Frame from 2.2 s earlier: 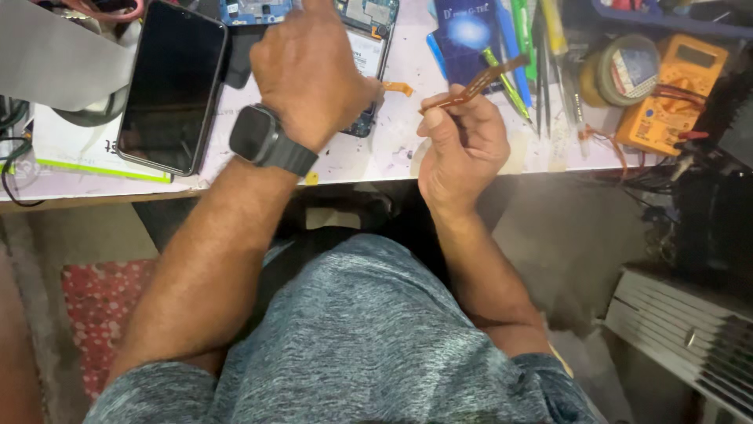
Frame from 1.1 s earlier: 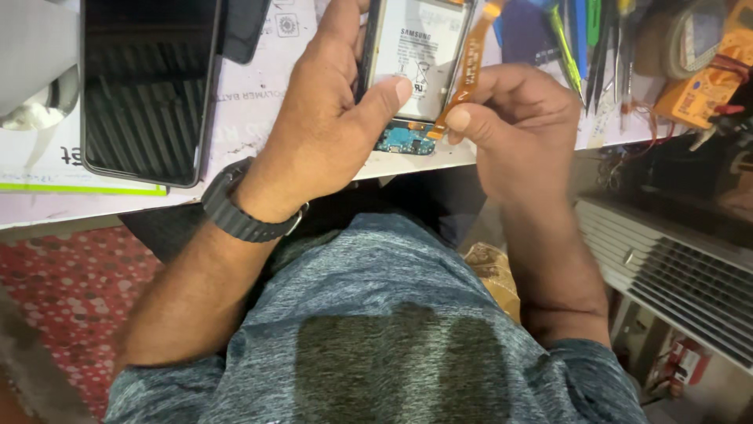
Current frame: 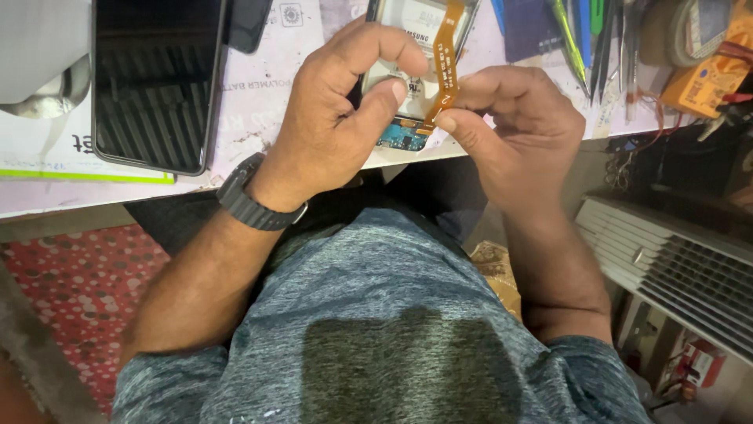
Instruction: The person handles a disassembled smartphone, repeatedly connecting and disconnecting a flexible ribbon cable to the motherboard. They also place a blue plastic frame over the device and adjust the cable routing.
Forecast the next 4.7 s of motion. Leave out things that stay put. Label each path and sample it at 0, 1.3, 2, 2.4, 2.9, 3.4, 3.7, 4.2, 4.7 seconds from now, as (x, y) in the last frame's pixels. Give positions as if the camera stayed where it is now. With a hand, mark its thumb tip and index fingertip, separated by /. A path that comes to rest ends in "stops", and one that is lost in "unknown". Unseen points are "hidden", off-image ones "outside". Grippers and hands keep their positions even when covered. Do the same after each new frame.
disassembled smartphone with exposed battery: (420, 26) (429, 18) (418, 22) (423, 19) (428, 29) (426, 20) (434, 18) (450, 32) (409, 17)
long orange ribbon cable marked 2: (445, 61) (441, 59) (504, 26) (481, 23) (482, 47) (493, 69) (489, 72) (489, 97) (492, 75)
left hand: (394, 88)/(409, 76) (398, 99)/(418, 81) (418, 95)/(423, 76) (422, 97)/(420, 86) (412, 111)/(409, 110) (415, 105)/(409, 100) (418, 109)/(415, 101) (422, 116)/(422, 107) (407, 106)/(411, 73)
right hand: (446, 112)/(470, 90) (436, 114)/(468, 82) (474, 78)/(518, 50) (456, 80)/(501, 47) (473, 74)/(514, 41) (476, 92)/(529, 81) (523, 88)/(576, 80) (528, 56)/(526, 37) (500, 125)/(501, 120)

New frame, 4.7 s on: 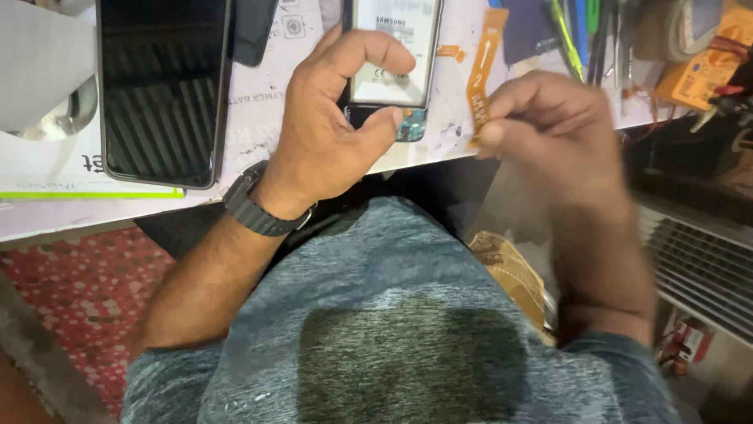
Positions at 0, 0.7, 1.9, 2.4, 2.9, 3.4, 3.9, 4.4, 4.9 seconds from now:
disassembled smartphone with exposed battery: (395, 19) (407, 32) (410, 31) (407, 28) (398, 28) stops
long orange ribbon cable marked 2: (480, 75) (456, 59) (456, 45) (436, 60) (428, 63) (418, 67) (415, 68) (426, 64) (420, 67)
left hand: (396, 108)/(399, 75) (398, 122)/(412, 95) (390, 122)/(397, 90) (378, 119)/(392, 109) (368, 121)/(372, 112) (360, 126)/(368, 118) (363, 128)/(366, 116) (363, 126)/(369, 112) (376, 125)/(370, 112)
right hand: (489, 124)/(490, 119) (462, 112)/(454, 107) (450, 105)/(446, 88) (431, 121)/(428, 111) (423, 119)/(423, 108) (415, 121)/(418, 111) stops

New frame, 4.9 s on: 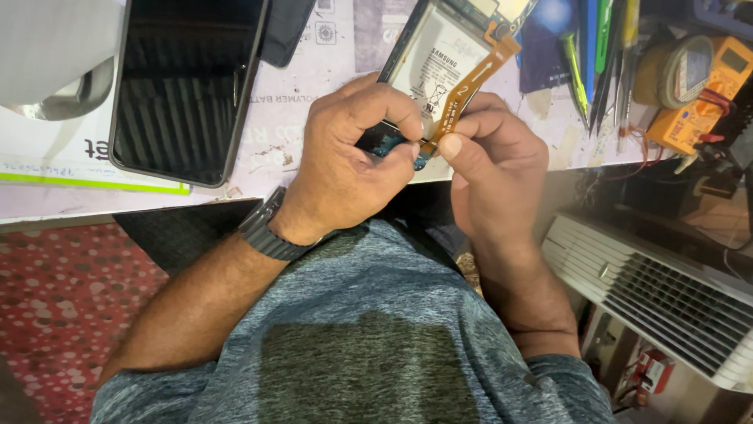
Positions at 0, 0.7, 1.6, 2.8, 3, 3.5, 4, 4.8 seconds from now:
long orange ribbon cable marked 2: (464, 91) (458, 92) (444, 77) (443, 76) (446, 71) (437, 75) (435, 76) (435, 83)
left hand: (413, 143)/(412, 131) (412, 143)/(409, 130) (409, 146)/(408, 138) (413, 144)/(412, 138) (412, 150)/(418, 131) (424, 146)/(419, 109) stops
right hand: (450, 144)/(454, 132) (443, 142)/(452, 133) (425, 154)/(463, 125) (425, 151)/(469, 112) (432, 150)/(479, 108) (432, 151)/(481, 108) (437, 153)/(473, 109) (431, 152)/(467, 106)

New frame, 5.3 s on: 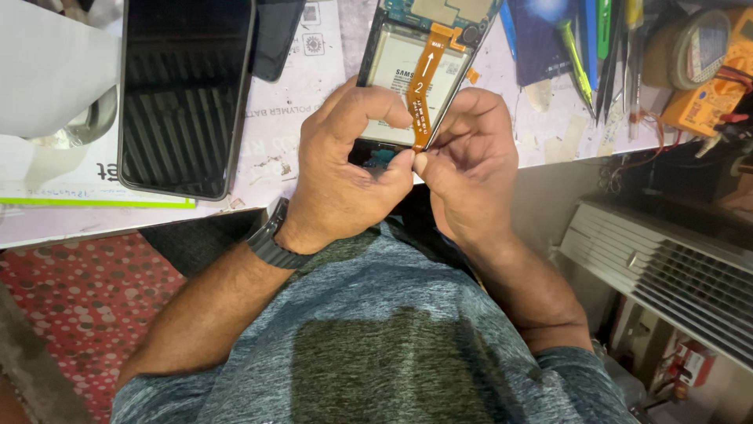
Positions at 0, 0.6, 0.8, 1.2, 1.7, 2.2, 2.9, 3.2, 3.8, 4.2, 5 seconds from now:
disassembled smartphone with exposed battery: (419, 59) (417, 50) (417, 48) (425, 47) (425, 53) (428, 49) (430, 85) (428, 90) (435, 103) (433, 112) (431, 127)
long orange ribbon cable marked 2: (419, 88) (418, 76) (419, 76) (426, 83) (423, 85) (425, 82) (427, 113) (425, 122) (430, 135) (427, 150) (422, 159)
left hand: (408, 153)/(403, 115) (405, 141)/(399, 115) (395, 136)/(399, 113) (397, 136)/(405, 117) (397, 137)/(406, 116) (398, 137)/(408, 116) (401, 117)/(412, 79) (399, 129)/(406, 102) (411, 125)/(418, 83) (424, 127)/(391, 20) (420, 124)/(413, 58)
right hand: (418, 157)/(449, 105) (428, 158)/(447, 106) (424, 156)/(436, 108) (424, 151)/(437, 119) (423, 154)/(432, 118) (422, 156)/(425, 121) (430, 176)/(428, 149) (422, 184)/(421, 158) (438, 182)/(435, 135) (440, 120)/(444, 76) (449, 120)/(449, 88)

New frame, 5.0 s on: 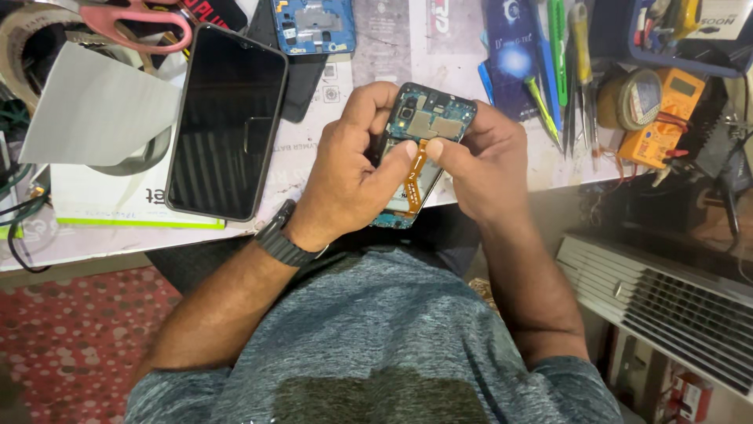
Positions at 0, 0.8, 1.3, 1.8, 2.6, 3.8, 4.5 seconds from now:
long orange ribbon cable marked 2: (413, 177) (412, 177) (407, 178) (402, 171) (400, 173) (400, 187) (399, 187)
left hand: (410, 148)/(402, 98) (416, 138)/(407, 96) (406, 143)/(399, 103) (401, 134)/(396, 99) stops
right hand: (433, 145)/(432, 121) (427, 138)/(426, 116) (426, 143)/(425, 119) (421, 139)/(427, 118) (423, 140)/(421, 112) (419, 141)/(420, 122) (417, 136)/(417, 116)

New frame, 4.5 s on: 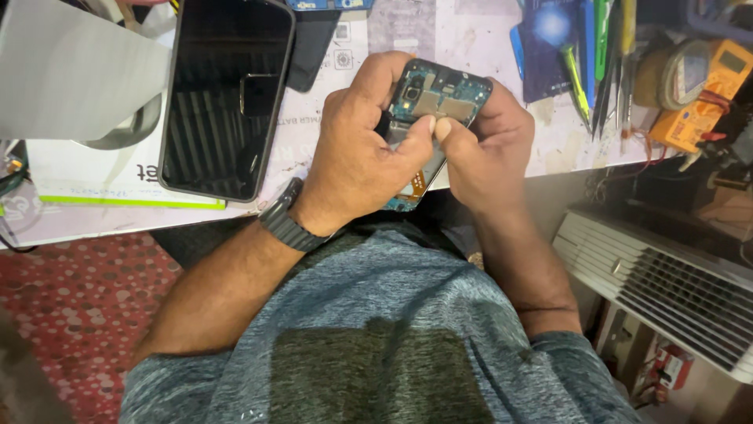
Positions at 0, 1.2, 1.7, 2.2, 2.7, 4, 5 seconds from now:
disassembled smartphone with exposed battery: (428, 132) (414, 116) (409, 128) (403, 110) (400, 110) (395, 109) (418, 124)
long orange ribbon cable marked 2: (418, 177) (419, 139) (411, 152) (406, 138) (403, 138) (400, 139) (420, 147)
left hand: (428, 121)/(420, 73) (410, 104)/(404, 66) (412, 109)/(401, 92) (395, 89)/(390, 110) (401, 89)/(386, 115) (398, 93)/(375, 60) (404, 111)/(389, 42)
right hand: (441, 120)/(441, 97) (420, 147)/(416, 121) (415, 155)/(409, 125) (432, 194)/(415, 168) (421, 189)/(415, 170) (419, 185)/(412, 166) (429, 123)/(439, 108)

